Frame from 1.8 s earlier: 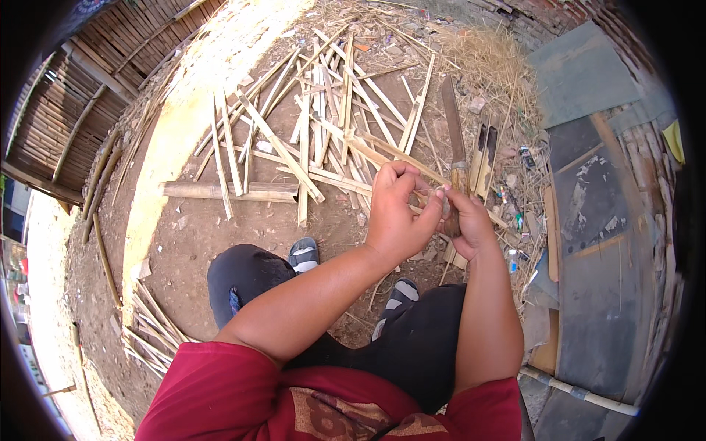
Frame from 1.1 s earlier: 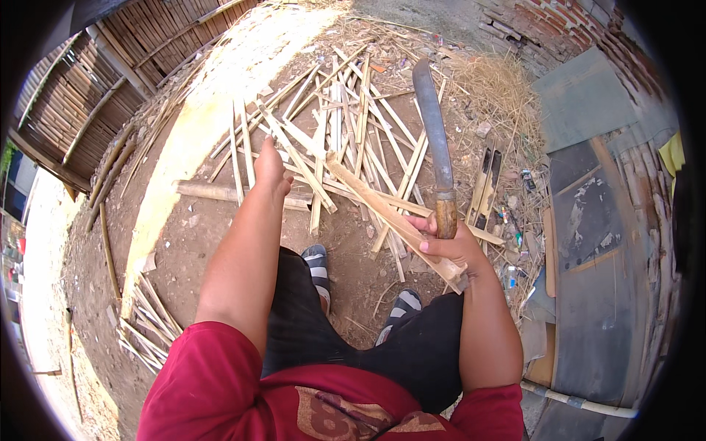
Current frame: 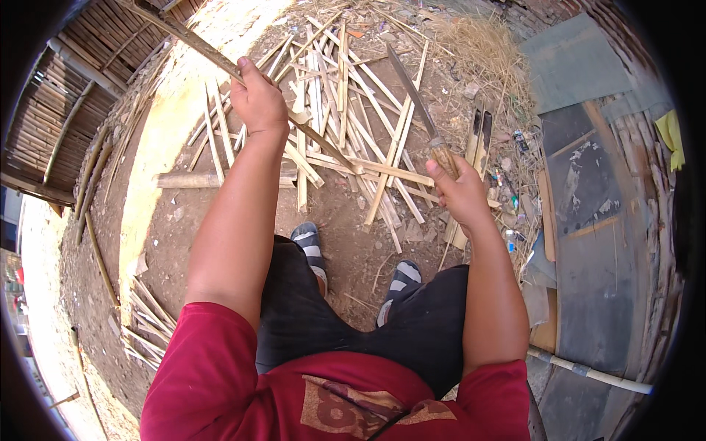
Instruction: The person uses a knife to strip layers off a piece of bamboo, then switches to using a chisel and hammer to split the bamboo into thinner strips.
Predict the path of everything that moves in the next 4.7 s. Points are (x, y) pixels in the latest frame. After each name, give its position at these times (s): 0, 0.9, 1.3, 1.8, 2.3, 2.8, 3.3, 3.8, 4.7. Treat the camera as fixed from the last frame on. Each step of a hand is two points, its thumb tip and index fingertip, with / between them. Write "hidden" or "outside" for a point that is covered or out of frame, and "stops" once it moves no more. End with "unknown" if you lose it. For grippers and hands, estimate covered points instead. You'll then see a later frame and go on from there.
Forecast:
machete with wooden handle: (422, 112) (343, 212) (352, 213) (325, 187) (299, 166) (292, 192) (288, 150) (290, 185) (279, 150)
long wide bamboo slat with a dark end: (265, 97) (263, 124) (253, 118) (196, 131) stops
left hand: (240, 59)/(258, 76) (249, 89)/(263, 104) (235, 80)/(251, 96) (171, 98)/(188, 115) (164, 102)/(186, 118) (160, 99)/(183, 113) stops
right hand: (427, 164)/(433, 167) (350, 233)/(351, 247) (351, 237)/(367, 238) (327, 216)/(338, 216) (304, 200)/(316, 199) (298, 214)/(310, 217) (294, 193)/(302, 195) (301, 202)/(308, 213) (291, 182)/(296, 193)

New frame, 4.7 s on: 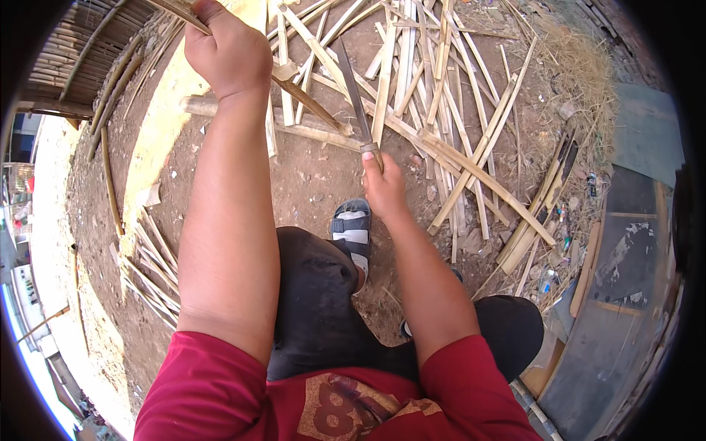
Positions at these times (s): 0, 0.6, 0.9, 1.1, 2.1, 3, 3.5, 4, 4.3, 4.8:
machete with wooden handle: (359, 108) (359, 155) (360, 101) (375, 155) (364, 138) (360, 162) (357, 141) (370, 114) (359, 145) (354, 161)
long wide bamboo slat with a dark end: (245, 55) (257, 59) (250, 59) (249, 57) (231, 61) (233, 63) (233, 64) (231, 64) (234, 65) (259, 85)
left hand: (198, 0)/(232, 24) outside/(235, 22) (203, 4)/(229, 29) (205, 2)/(232, 20) (166, 16)/(200, 28) (179, 18)/(196, 19) (175, 19)/(205, 22) (177, 16)/(205, 21) (186, 15)/(202, 16) (226, 33)/(247, 46)
right hand: (366, 155)/(367, 168) (370, 179)/(367, 198) (374, 150)/(380, 160) (370, 182)/(381, 183) (366, 186)/(371, 189) (363, 188)/(373, 189) (360, 183)/(369, 184) (366, 168)/(372, 177) (363, 184)/(369, 191) (361, 195)/(368, 203)

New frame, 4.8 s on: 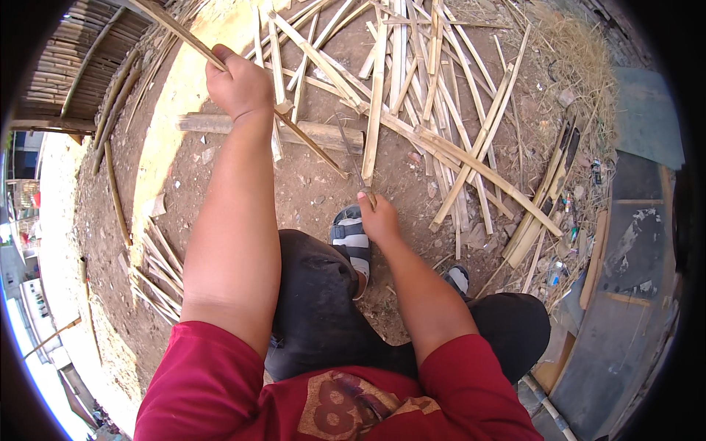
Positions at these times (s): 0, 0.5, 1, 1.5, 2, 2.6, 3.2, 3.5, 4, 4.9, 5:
machete with wooden handle: (354, 162) (385, 107) (359, 144) (368, 143) (355, 161) (398, 119) (356, 104) (356, 129) (375, 114) (403, 187) (404, 181)
long wide bamboo slat with a dark end: (252, 93) (225, 73) (229, 75) (225, 75) (252, 91) (240, 71) (239, 63) (232, 64) (228, 66) (350, 75) (349, 76)
left hand: (215, 44)/(238, 55) (171, 32)/(201, 45) (174, 40)/(207, 52) (168, 34)/(202, 42) (216, 39)/(238, 54) (190, 24)/(222, 44) (183, 9)/(221, 38) (171, 15)/(218, 39) (165, 19)/(212, 50) (333, 15)/(350, 42) (334, 19)/(346, 48)
right hand: (362, 196)/(370, 204) (385, 157)/(383, 169) (367, 186)/(373, 193) (372, 179)/(378, 190) (360, 194)/(367, 202) (397, 162)/(395, 176) (369, 155)/(367, 175) (356, 179)/(360, 188) (382, 160)/(380, 176) (401, 216)/(408, 222) (400, 210)/(408, 216)

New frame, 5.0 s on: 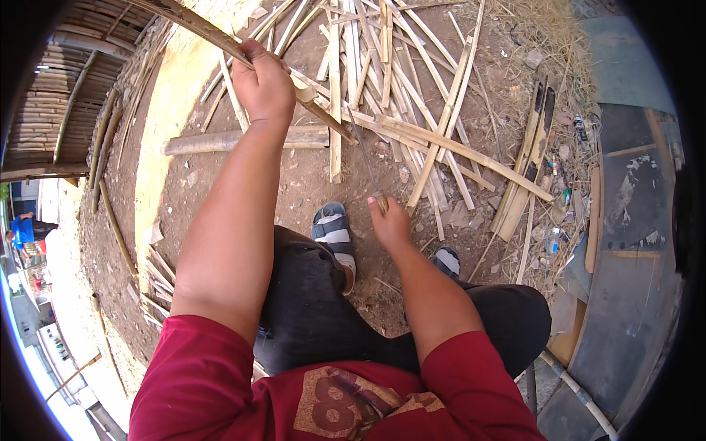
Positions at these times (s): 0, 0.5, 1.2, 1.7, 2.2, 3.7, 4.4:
machete with wooden handle: (370, 171) (368, 179) (366, 177) (361, 161) (366, 176) (480, 146) (545, 66)
long wide bamboo slat with a dark end: (276, 84) (267, 84) (263, 88) (257, 88) (256, 89) (263, 66) (388, 57)
left hand: (250, 39)/(268, 61) (240, 43)/(260, 59) (231, 49)/(254, 63) (229, 50)/(249, 60) (228, 53)/(249, 61) (192, 0)/(240, 28) (416, 57)/(408, 74)
right hand: (370, 200)/(381, 204) (369, 205)/(380, 215) (366, 202)/(380, 209) (369, 194)/(370, 208) (369, 198)/(378, 210) (499, 170)/(519, 195) (535, 159)/(525, 149)

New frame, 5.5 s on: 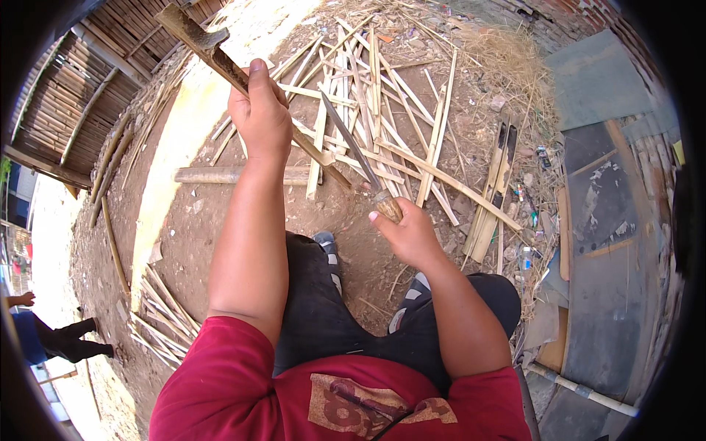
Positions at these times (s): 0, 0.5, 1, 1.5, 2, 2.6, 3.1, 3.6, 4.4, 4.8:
machete with wooden handle: (360, 158) (356, 142) (356, 128) (359, 120) (357, 121) (371, 130) (411, 129) (476, 57) outside (490, 1)
long wide bamboo slat with a dark end: (274, 108) (281, 109) (273, 111) (265, 113) (267, 113) (270, 114) (267, 112) (324, 92) (401, 145) (389, 157)
left hand: (261, 63)/(267, 96) (264, 59)/(279, 82) (254, 60)/(271, 80) (247, 64)/(260, 86) (249, 65)/(261, 89) (251, 66)/(264, 90) (258, 68)/(267, 93) (340, 80)/(338, 98) (429, 169)/(427, 165) (415, 169)/(413, 149)
right hand: (373, 217)/(383, 214) (353, 218)/(367, 210) (354, 212)/(362, 202) (356, 204)/(365, 193) (358, 203)/(366, 193) (365, 200)/(372, 195) (395, 181)/(396, 181) (449, 155)/(454, 161) (500, 89)/(513, 84) (473, 73)/(485, 72)

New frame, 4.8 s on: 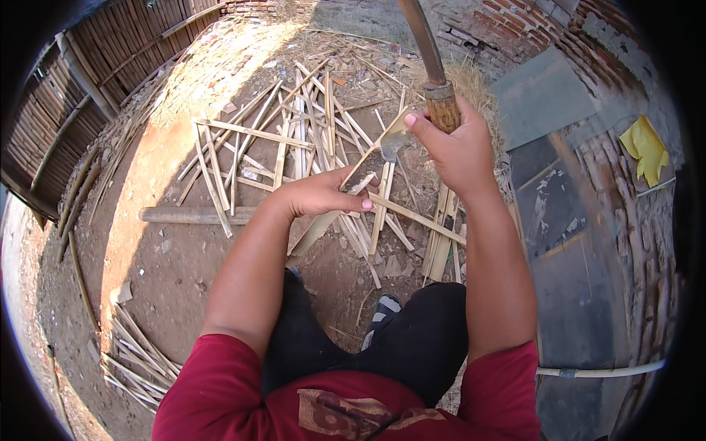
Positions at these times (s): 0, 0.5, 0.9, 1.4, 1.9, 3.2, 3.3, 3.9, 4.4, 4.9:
machete with wooden handle: (428, 55) (523, 60) (563, 122) (490, 164) (482, 175) (442, 246) (446, 250) (439, 244) (421, 242) (425, 241)
long wide bamboo slat with a dark end: (347, 190) (360, 162) (349, 89) (313, 148) (319, 140) (439, 160) (440, 161) (443, 160) (435, 151) (433, 152)
left hand: (369, 198)/(366, 182) (352, 158)/(340, 196) (260, 136)/(294, 131) (131, 139)/(153, 133) (268, 98)/(302, 115) (440, 125)/(441, 145) (440, 128)/(441, 148) (446, 122)/(445, 144) (438, 108)/(434, 118) (431, 112)/(435, 134)
right hand: (412, 117)/(422, 114) (484, 79)/(491, 87) (538, 115)/(539, 118) (470, 164)/(469, 168) (473, 199)/(477, 211) (463, 272)/(466, 270) (461, 272)/(466, 270) (438, 271)/(439, 276) (419, 267)/(418, 276) (428, 258)/(423, 271)

